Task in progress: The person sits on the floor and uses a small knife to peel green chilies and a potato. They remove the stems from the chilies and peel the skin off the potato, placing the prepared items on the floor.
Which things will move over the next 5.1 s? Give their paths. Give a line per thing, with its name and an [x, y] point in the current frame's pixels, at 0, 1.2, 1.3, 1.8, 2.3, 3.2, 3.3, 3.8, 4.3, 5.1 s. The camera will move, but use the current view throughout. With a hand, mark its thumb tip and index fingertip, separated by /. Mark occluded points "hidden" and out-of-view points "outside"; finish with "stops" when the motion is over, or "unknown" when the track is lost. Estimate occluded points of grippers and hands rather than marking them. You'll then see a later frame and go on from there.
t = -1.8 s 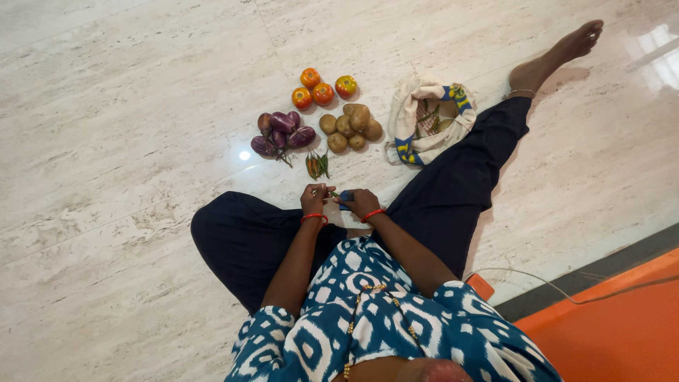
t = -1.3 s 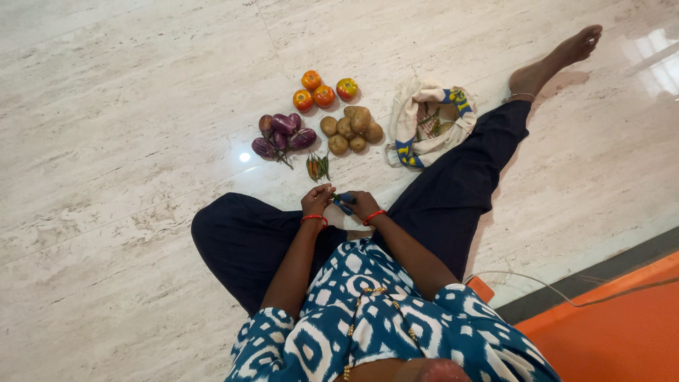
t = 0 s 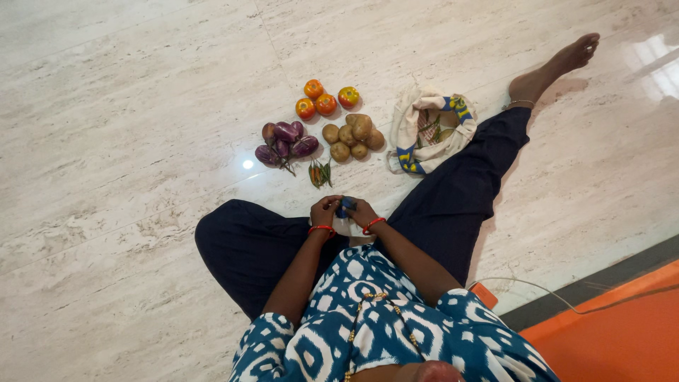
blue cloth: [345, 207] [348, 210] [347, 212] [350, 210] [352, 199] [366, 194] [369, 194] [352, 194] [362, 190] [352, 203]
green chili: hidden [339, 205] [337, 201] [330, 200] [343, 213] [353, 198] [354, 199] [341, 202] hidden hidden
left hand: [338, 201]/[341, 195] [337, 198]/[340, 196] [333, 197]/[336, 194] [325, 193]/[326, 191] [343, 201]/[347, 203] [345, 202]/[344, 202] [345, 201]/[344, 202] [336, 194]/[337, 200] [352, 206]/[354, 208] [338, 196]/[339, 194]
right hand: [340, 207]/[338, 200] [340, 205]/[344, 212] [339, 207]/[340, 211] [343, 202]/[349, 211] [350, 192]/[349, 197] [356, 188]/[359, 188] [359, 185]/[362, 186] [350, 194]/[345, 187] [356, 188]/[351, 187] [347, 196]/[348, 209]

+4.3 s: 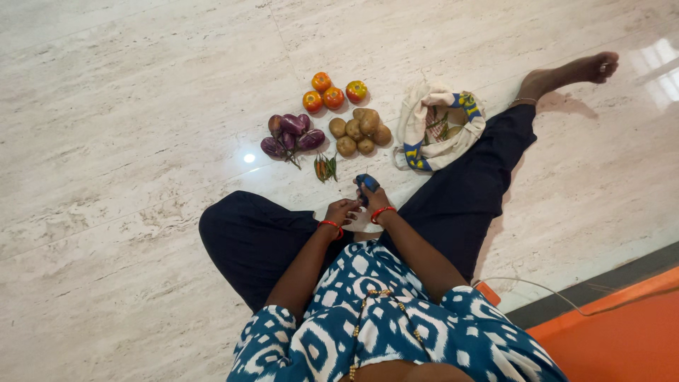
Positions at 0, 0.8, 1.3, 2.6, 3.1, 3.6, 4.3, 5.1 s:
blue cloth: [366, 186] [356, 198] [355, 190] [350, 204] [347, 203] [359, 190] [355, 195] [377, 181]
green chili: hidden hidden [352, 199] hidden [335, 191] hidden hidden [350, 200]
left hand: [356, 201]/[358, 203] [342, 191]/[343, 189] [345, 193]/[346, 192] [342, 193]/[344, 190] [319, 184]/[321, 183] [333, 195]/[336, 181] [351, 203]/[344, 188] [348, 196]/[348, 191]
right hand: [361, 183]/[355, 182] [351, 191]/[352, 204] [350, 191]/[351, 184] [346, 196]/[340, 197] [346, 194]/[342, 199] [371, 176]/[355, 186] [350, 194]/[350, 189] [378, 170]/[377, 169]

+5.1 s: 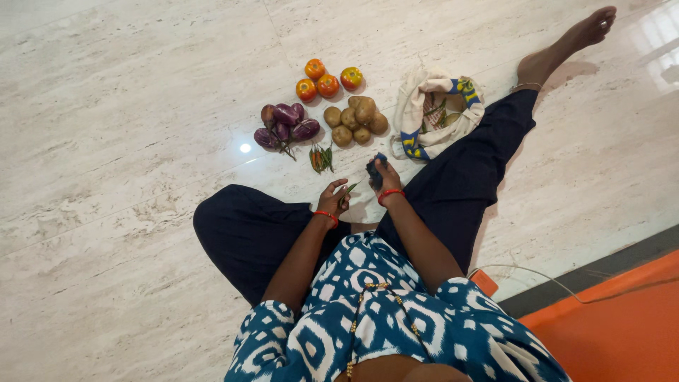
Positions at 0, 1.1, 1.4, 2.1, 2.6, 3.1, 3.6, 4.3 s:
blue cloth: [376, 170] [366, 186] [361, 185] [344, 185] [324, 174] [339, 181] [347, 190] [342, 180]
green chili: [348, 190] hidden hidden [336, 156] stops
left hand: [346, 186]/[346, 181] [321, 173]/[316, 167] [323, 170]/[316, 165] [340, 185]/[338, 182] [318, 182]/[320, 166] [339, 198]/[339, 164] [344, 198]/[348, 191] [328, 189]/[335, 176]
right hand: [377, 159]/[375, 158] [368, 174]/[364, 173] [372, 172]/[359, 170] [354, 180]/[356, 165] [340, 201]/[355, 172] [347, 196]/[345, 168] [346, 192]/[347, 175] [346, 195]/[338, 181]

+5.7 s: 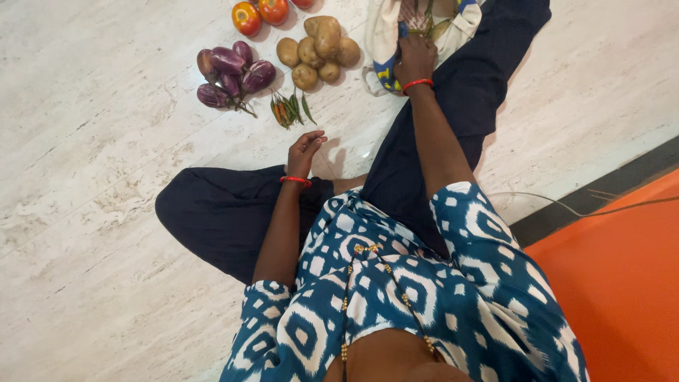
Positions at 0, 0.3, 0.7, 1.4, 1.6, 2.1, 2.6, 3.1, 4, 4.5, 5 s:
blue cloth: [403, 32] [435, 31] [354, 107] [322, 125] [322, 125] [328, 131] [309, 138] [303, 136] [298, 142] [310, 131] [322, 133]
small pink onion: hidden [421, 35] [343, 118] [312, 133] [312, 132] [313, 136] [302, 137] hidden hidden [303, 133] [306, 130]
left hand: [319, 140]/[322, 133] [318, 138]/[321, 132] [324, 144]/[326, 132] [313, 140]/[308, 121] [311, 136]/[308, 120] [311, 135]/[312, 122] [304, 132]/[300, 128] [305, 131]/[312, 131] [287, 132]/[291, 119] [309, 134]/[300, 119] [304, 131]/[300, 123]
right hand: [399, 59]/[399, 42] [411, 41]/[430, 28] [338, 132]/[352, 108] [316, 147]/[316, 125] [316, 148]/[317, 126] [326, 138]/[336, 108] [313, 147]/[305, 131] [306, 143]/[298, 129] [307, 151]/[290, 137] [319, 137]/[307, 121] [322, 130]/[317, 120]

